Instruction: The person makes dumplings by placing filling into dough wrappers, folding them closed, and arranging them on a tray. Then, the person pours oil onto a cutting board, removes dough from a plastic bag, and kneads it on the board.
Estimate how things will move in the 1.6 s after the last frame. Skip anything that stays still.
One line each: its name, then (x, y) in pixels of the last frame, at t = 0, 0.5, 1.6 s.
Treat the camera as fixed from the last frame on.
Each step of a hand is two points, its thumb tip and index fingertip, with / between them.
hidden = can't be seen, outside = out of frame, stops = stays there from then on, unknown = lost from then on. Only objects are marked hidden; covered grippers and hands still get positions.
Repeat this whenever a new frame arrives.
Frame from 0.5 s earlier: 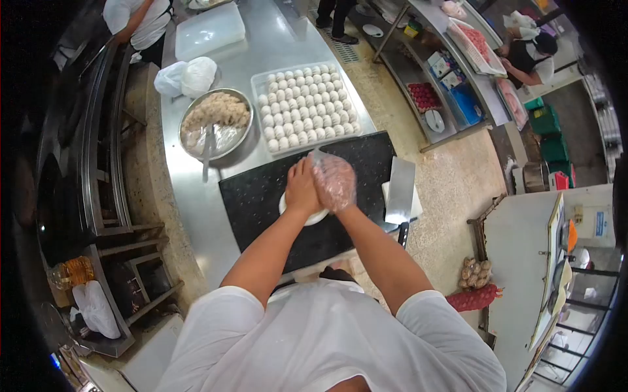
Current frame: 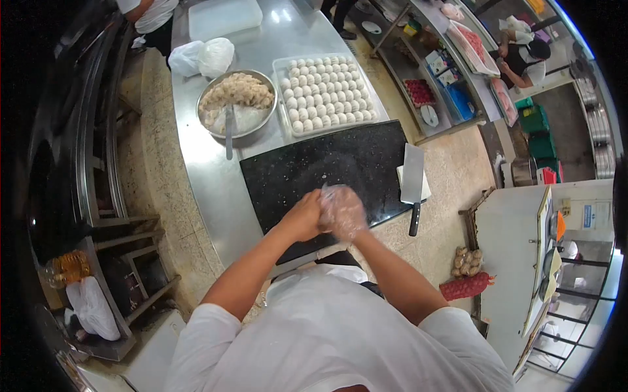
white dough lump: (324, 216) (327, 194) (319, 191)
left hand: (330, 225)/(326, 196) (326, 193)/(321, 151) (333, 177)/(326, 158)
right hand: (325, 199)/(329, 186) (313, 159)/(316, 152) (329, 162)/(330, 157)

